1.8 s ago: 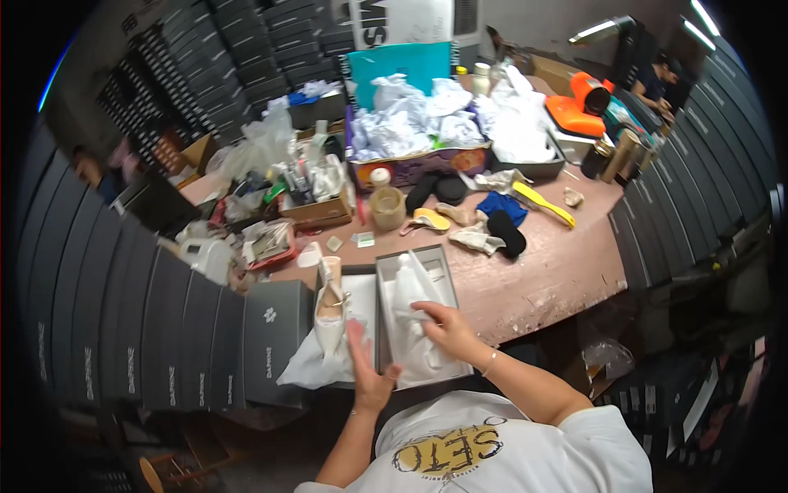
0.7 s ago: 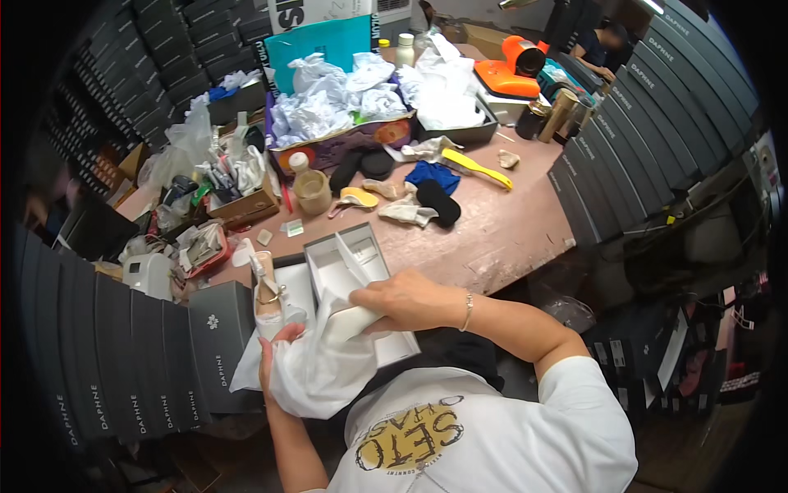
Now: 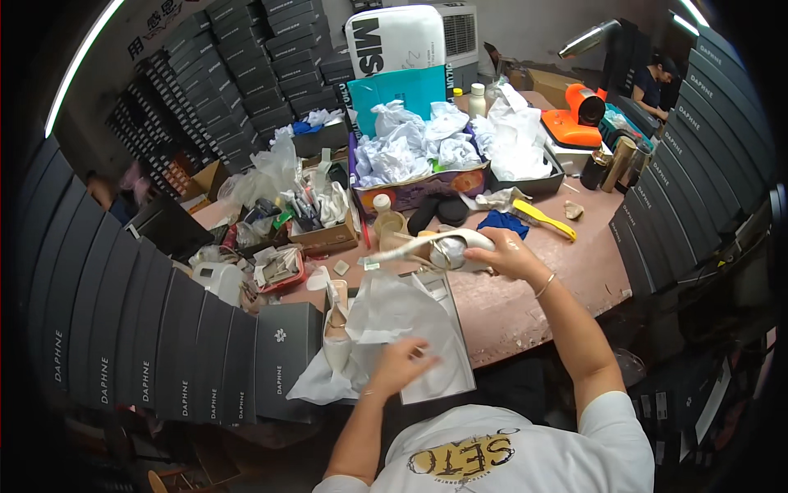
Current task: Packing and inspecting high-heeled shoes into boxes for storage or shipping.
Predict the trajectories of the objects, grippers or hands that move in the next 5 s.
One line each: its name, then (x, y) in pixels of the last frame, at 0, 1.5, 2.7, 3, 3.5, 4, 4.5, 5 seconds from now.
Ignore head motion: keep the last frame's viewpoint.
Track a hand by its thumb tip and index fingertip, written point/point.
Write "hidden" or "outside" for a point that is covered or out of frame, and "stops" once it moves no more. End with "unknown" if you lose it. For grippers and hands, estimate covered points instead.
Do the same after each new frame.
white slingback high-heeled shoe: (437, 244) (401, 351) (416, 385) (413, 369) (419, 352) (383, 350) (380, 346) (381, 306)
white translucent shoe bag: (392, 314) (413, 331) stops
crumpled paper shoe stuffing: (448, 251) (433, 311) (420, 295) (417, 365) (415, 342) hidden hidden hidden
left hand: (423, 349)/(414, 343) (361, 350)/(391, 332) (415, 392)/(408, 370) (419, 388)/(412, 356) (416, 361)/(423, 346) (379, 347)/(399, 332) (379, 345)/(397, 329) (393, 340)/(359, 294)
right hand: (466, 257)/(473, 251) (371, 346)/(382, 339) (425, 314)/(416, 294) (429, 375)/(416, 359) (421, 346)/(418, 311) (426, 394)/(420, 365) (428, 388)/(423, 375) (442, 290)/(424, 297)

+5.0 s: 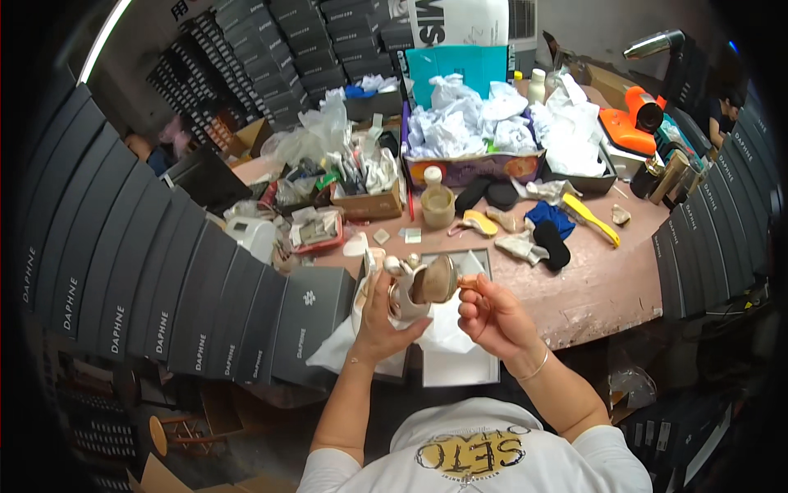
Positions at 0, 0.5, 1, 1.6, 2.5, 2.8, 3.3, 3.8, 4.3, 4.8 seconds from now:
white slingback high-heeled shoe: (419, 286) (426, 329) (444, 354) (442, 348) (444, 390) stops
off-white wiping cloth: (521, 248) (521, 248) (521, 248) (523, 253) (429, 354) (431, 345) (431, 353) (430, 343) (439, 369) (434, 341)
left hand: (424, 323)/(397, 270) (433, 331)/(435, 310) (431, 354)/(423, 317) (428, 310)/(452, 327) (426, 356)/(440, 343) (424, 357)/(438, 343) (424, 360)/(437, 346) (419, 356)/(439, 344) (426, 353)/(432, 333) (435, 353)/(440, 332)
right hand: (484, 277)/(465, 283) (466, 336)/(463, 316) (467, 326)/(459, 296) (503, 247)/(504, 247) (437, 370)/(428, 349) (440, 362)/(433, 345) (440, 368)/(433, 355) (441, 361)/(435, 346) (450, 379)/(442, 365) (444, 354)/(439, 347)

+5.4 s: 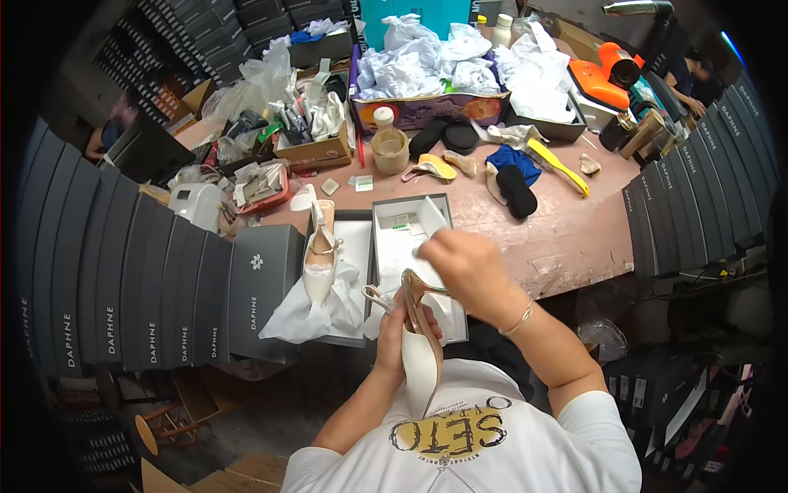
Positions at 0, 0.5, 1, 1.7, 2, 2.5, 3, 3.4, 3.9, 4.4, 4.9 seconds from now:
white slingback high-heeled shoe: (419, 343) (399, 357) (413, 367) (419, 371) (420, 371) (416, 368) (379, 337) (397, 341) (415, 362) (441, 376) (448, 381)
off-white wiping cloth: (422, 253) (405, 332) (418, 324) (425, 321) (431, 321) (435, 330) (465, 297) (438, 282) (475, 243) stops
left hand: (398, 298)/(423, 292) (402, 315)/(434, 310) (423, 327)/(440, 337) (422, 329)/(446, 350) (422, 327)/(447, 351) (407, 354)/(450, 337) (367, 321)/(395, 307) (386, 328)/(417, 312) (406, 354)/(448, 348) (425, 338)/(450, 350) (437, 339)/(451, 357)
right hand: (432, 271)/(431, 263) (428, 319)/(424, 315) (426, 327)/(420, 310) (428, 327)/(430, 309) (436, 318)/(440, 310) (440, 331)/(437, 311) (453, 283)/(459, 271) (426, 277)/(426, 273) (421, 335)/(418, 316) (430, 346)/(433, 328) (453, 345)/(455, 333)

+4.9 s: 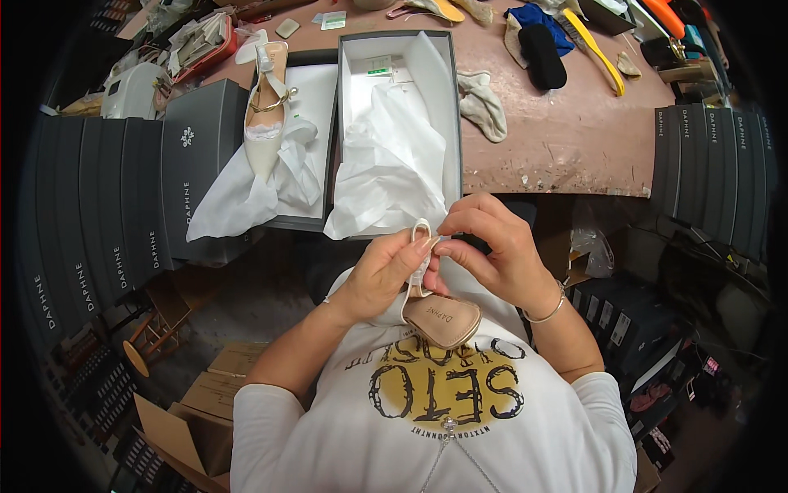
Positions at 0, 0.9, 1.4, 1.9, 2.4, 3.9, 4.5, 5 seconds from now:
white slingback high-heeled shoe: (433, 302) (434, 309) (435, 315) (434, 317) (434, 313) (428, 312) (353, 273) (322, 266)
left hand: (421, 237)/(438, 262) (430, 243)/(442, 261) (438, 256)/(440, 272) (439, 256)/(442, 277) (438, 250)/(444, 273) (440, 250)/(440, 273) (357, 190)/(372, 216) (321, 166)/(337, 185)
right hand: (445, 249)/(448, 232) (462, 249)/(458, 236) (461, 249)/(454, 242) (459, 253)/(457, 246) (461, 262)/(460, 246) (473, 263)/(477, 258) (440, 264)/(439, 187) (412, 249)/(403, 201)

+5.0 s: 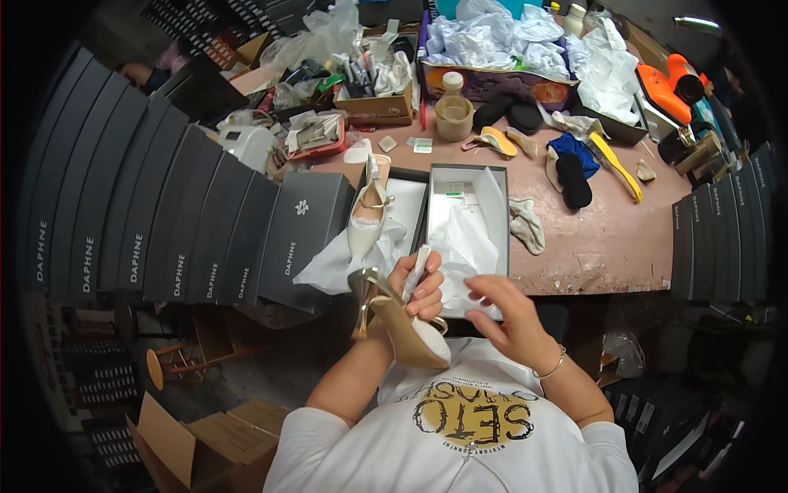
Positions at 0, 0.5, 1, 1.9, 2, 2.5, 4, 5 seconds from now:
white slingback high-heeled shoe: (404, 320) (429, 283) (442, 258) (443, 234) (439, 226) (553, 233) (595, 283) (561, 210)
white translucent shoe bag: (463, 253) (463, 253) (463, 253) (463, 253) (463, 253) (467, 263) (555, 125) (586, 205)
crumpled paper shoe stuffing: hidden hidden hidden (436, 211) (447, 226) hidden hidden hidden
left hand: (416, 253)/(427, 267) (426, 219)/(442, 228) (382, 246)/(441, 248) (407, 230)/(461, 231) (420, 253)/(434, 234) (448, 285)/(454, 240) (503, 131)/(510, 118) (587, 317)/(603, 310)
right hand: (470, 316)/(469, 281) (462, 327)/(465, 285) (462, 266)/(452, 231) (473, 284)/(486, 201) (468, 300)/(477, 237) (554, 280)/(576, 232) (608, 349)/(602, 285) (570, 218)/(556, 206)

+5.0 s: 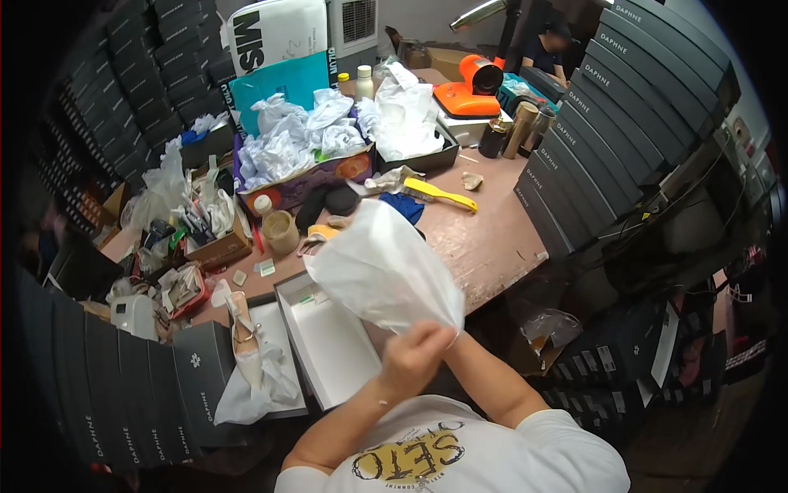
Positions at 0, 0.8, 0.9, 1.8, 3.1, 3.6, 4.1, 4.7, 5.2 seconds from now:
white slingback high-heeled shoe: hidden (245, 314) (226, 303) (352, 351) (372, 304) (228, 332) (325, 352) hidden hidden
white translucent shoe bag: (388, 269) (423, 276) (423, 276) (423, 276) (423, 276) (423, 276) (423, 276) (439, 260) (473, 244)
white translucent shoe bag: (256, 385) (256, 385) (256, 385) (256, 336) (382, 306) (227, 327) (335, 356) (357, 365) (357, 365)
white paper box divider: (323, 304) (323, 304) (323, 304) (323, 304) (323, 304) (323, 304) (323, 304) (341, 324) (333, 334)
left hand: (453, 347)/(462, 335) (266, 320)/(232, 298) (253, 313)/(223, 285) (253, 316)/(252, 305) (417, 412)/(399, 379) (260, 366)/(247, 353) (350, 412)/(342, 408) (326, 329)/(334, 312) (369, 294)/(377, 297)
right hand: (401, 275)/(386, 271) (419, 353)/(405, 327) (391, 354)/(368, 322) (402, 385)/(377, 370) (343, 307)/(340, 290) (346, 380)/(324, 366) (340, 374)/(328, 332) (436, 302)/(418, 278) (493, 207)/(483, 197)

